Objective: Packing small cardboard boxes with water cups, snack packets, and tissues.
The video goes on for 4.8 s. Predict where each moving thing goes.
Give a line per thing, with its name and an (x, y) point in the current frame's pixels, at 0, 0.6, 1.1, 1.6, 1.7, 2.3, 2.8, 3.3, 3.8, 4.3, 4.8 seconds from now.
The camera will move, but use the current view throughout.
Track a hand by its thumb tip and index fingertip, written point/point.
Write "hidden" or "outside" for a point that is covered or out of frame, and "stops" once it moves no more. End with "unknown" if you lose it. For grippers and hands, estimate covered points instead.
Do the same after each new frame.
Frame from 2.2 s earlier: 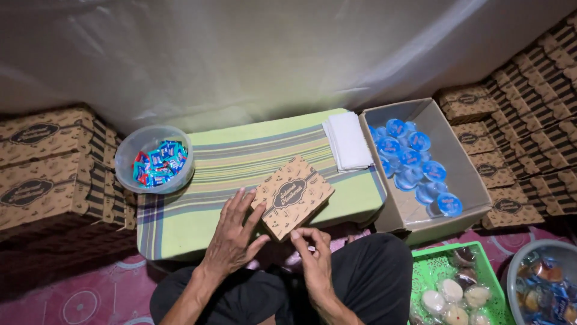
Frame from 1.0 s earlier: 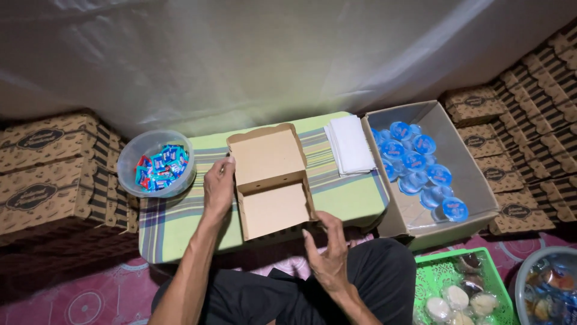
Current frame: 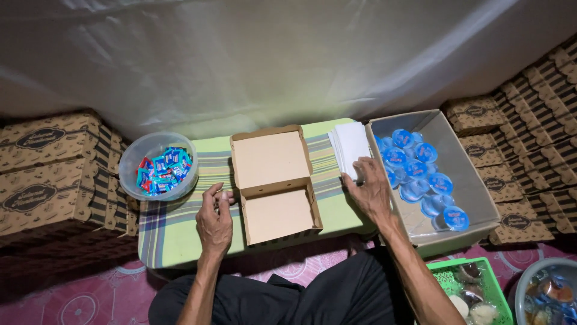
white tissue sheet: (353, 150) (355, 150) (353, 153) (352, 153) (352, 152) (351, 152) (353, 153) (356, 153) (382, 140) (357, 161) (311, 231)
left hand: (222, 195)/(222, 185) (223, 196)/(225, 186) (222, 197)/(225, 187) (222, 196)/(225, 187) (222, 196)/(225, 187) (221, 197)/(226, 187) (221, 196)/(226, 188) (220, 198)/(226, 188) (219, 198)/(225, 190) (213, 197)/(211, 186) (202, 221)/(259, 185)
right hand: (343, 176)/(353, 167) (357, 170)/(356, 169) (356, 172)/(356, 172) (349, 176)/(354, 175) (348, 178)/(354, 175) (348, 178)/(351, 177) (351, 178)/(352, 178) (367, 174)/(366, 167) (414, 153)/(414, 152) (405, 179)/(398, 174) (394, 224)/(390, 219)

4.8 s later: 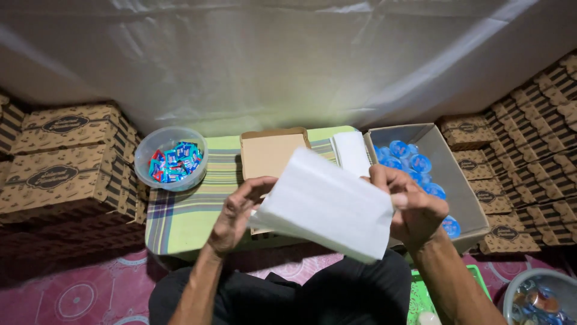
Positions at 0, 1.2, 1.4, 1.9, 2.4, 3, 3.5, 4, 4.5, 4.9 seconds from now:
white tissue sheet: (326, 205) (276, 245) (275, 247) (274, 249) (270, 251) (280, 283) (290, 305) (289, 290) (285, 275) (281, 274)
left hand: (227, 197)/(275, 174) (267, 239)/(277, 220) (265, 239)/(276, 222) (264, 243)/(274, 226) (261, 245)/(272, 225) (296, 274)/(298, 259) (275, 314)/(299, 300) (277, 263)/(270, 222) (257, 265)/(272, 268) (269, 269)/(273, 271)
right hand: (396, 203)/(392, 202) (301, 277)/(305, 235) (308, 273)/(301, 251) (311, 258)/(312, 251) (318, 273)/(317, 249) (327, 270)/(314, 275) (318, 268)/(304, 276) (315, 268)/(307, 271) (312, 267)/(308, 265) (321, 269)/(306, 256)

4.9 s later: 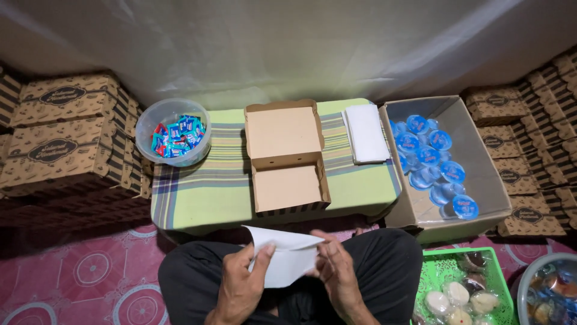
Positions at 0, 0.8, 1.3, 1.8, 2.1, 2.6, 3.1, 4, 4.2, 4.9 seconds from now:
white tissue sheet: (285, 255) (290, 232) (291, 165) (293, 167) (292, 171) (291, 174) stops
left hand: (271, 252)/(275, 253) (262, 222)/(259, 228) (268, 158)/(263, 161) (271, 164)/(265, 166) (270, 167)/(265, 170) (273, 169)/(263, 171) (269, 167)/(263, 171) (268, 167)/(260, 174) (266, 169)/(260, 176) (267, 170)/(256, 168)
right hand: (327, 250)/(311, 235) (312, 233)/(314, 218) (310, 158)/(316, 150) (309, 166)/(314, 155) (310, 173)/(313, 158) (311, 164)/(313, 155) (314, 160)/(313, 153) (302, 209)/(310, 203) (296, 201)/(306, 197) (307, 221)/(299, 196)

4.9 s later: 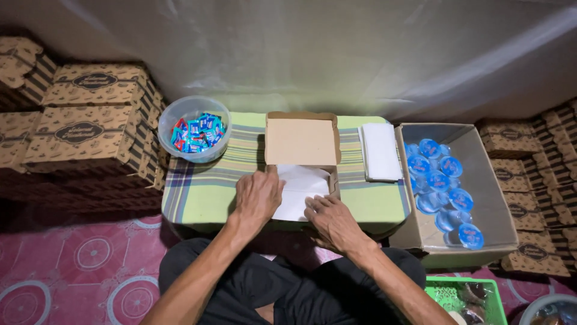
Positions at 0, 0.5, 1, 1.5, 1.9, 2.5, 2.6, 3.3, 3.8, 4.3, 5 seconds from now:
left hand: (280, 182)/(269, 179) (290, 200)/(300, 182) (288, 200)/(294, 185) (287, 200)/(291, 188) (291, 197)/(292, 187) (279, 174)/(281, 166) (266, 170)/(262, 157) (275, 173)/(267, 177) stops
right hand: (313, 238)/(308, 212) (318, 240)/(311, 214) (317, 237)/(313, 212) (316, 220)/(329, 219) (314, 228)/(324, 219) (327, 212)/(336, 202) (336, 196)/(346, 184) (278, 215)/(282, 194) (277, 220)/(282, 193) (277, 215)/(285, 192) (278, 235)/(289, 202)

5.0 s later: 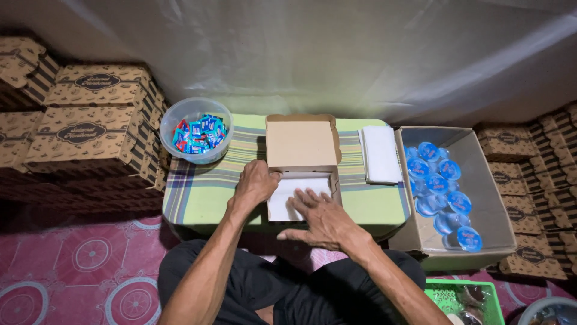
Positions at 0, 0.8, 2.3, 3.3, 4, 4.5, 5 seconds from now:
left hand: (279, 176)/(269, 179) (280, 178)/(269, 178) (281, 177)/(270, 176) (289, 173)/(273, 177) (288, 167)/(274, 186) (284, 168)/(271, 182) (275, 158)/(272, 174)
right hand: (281, 235)/(291, 202) (286, 241)/(280, 197) (282, 239)/(281, 199) (276, 222)/(285, 190) (283, 217)/(292, 191) (305, 230)/(298, 202) (307, 237)/(295, 201)

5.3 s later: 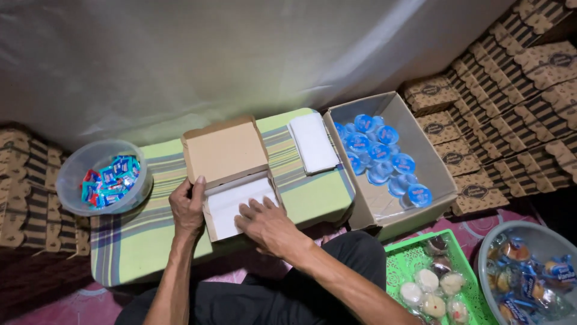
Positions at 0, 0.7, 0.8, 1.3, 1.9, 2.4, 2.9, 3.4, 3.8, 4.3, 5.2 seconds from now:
water cup with blue lid: (416, 197) (416, 197) (416, 197) (416, 197) (416, 197) (417, 195) (414, 196) (420, 176) (352, 196) (252, 239) (243, 203)
left hand: (201, 180)/(206, 189) (201, 181)/(208, 185) (201, 181)/(208, 185) (202, 180)/(209, 182) (203, 185)/(208, 188) (201, 183)/(209, 192) (203, 184)/(210, 188) (203, 186)/(209, 193) (173, 193)/(178, 188) (245, 235)/(245, 204) (244, 197)/(240, 178)
right hand: (267, 247)/(242, 219) (287, 230)/(282, 209) (283, 226)/(283, 209) (280, 226)/(282, 216) (356, 194)/(357, 193) (411, 202)/(419, 190) (411, 199)/(419, 184) (432, 183)/(439, 177) (374, 212)/(370, 189) (261, 256)/(291, 221) (291, 217)/(297, 195)

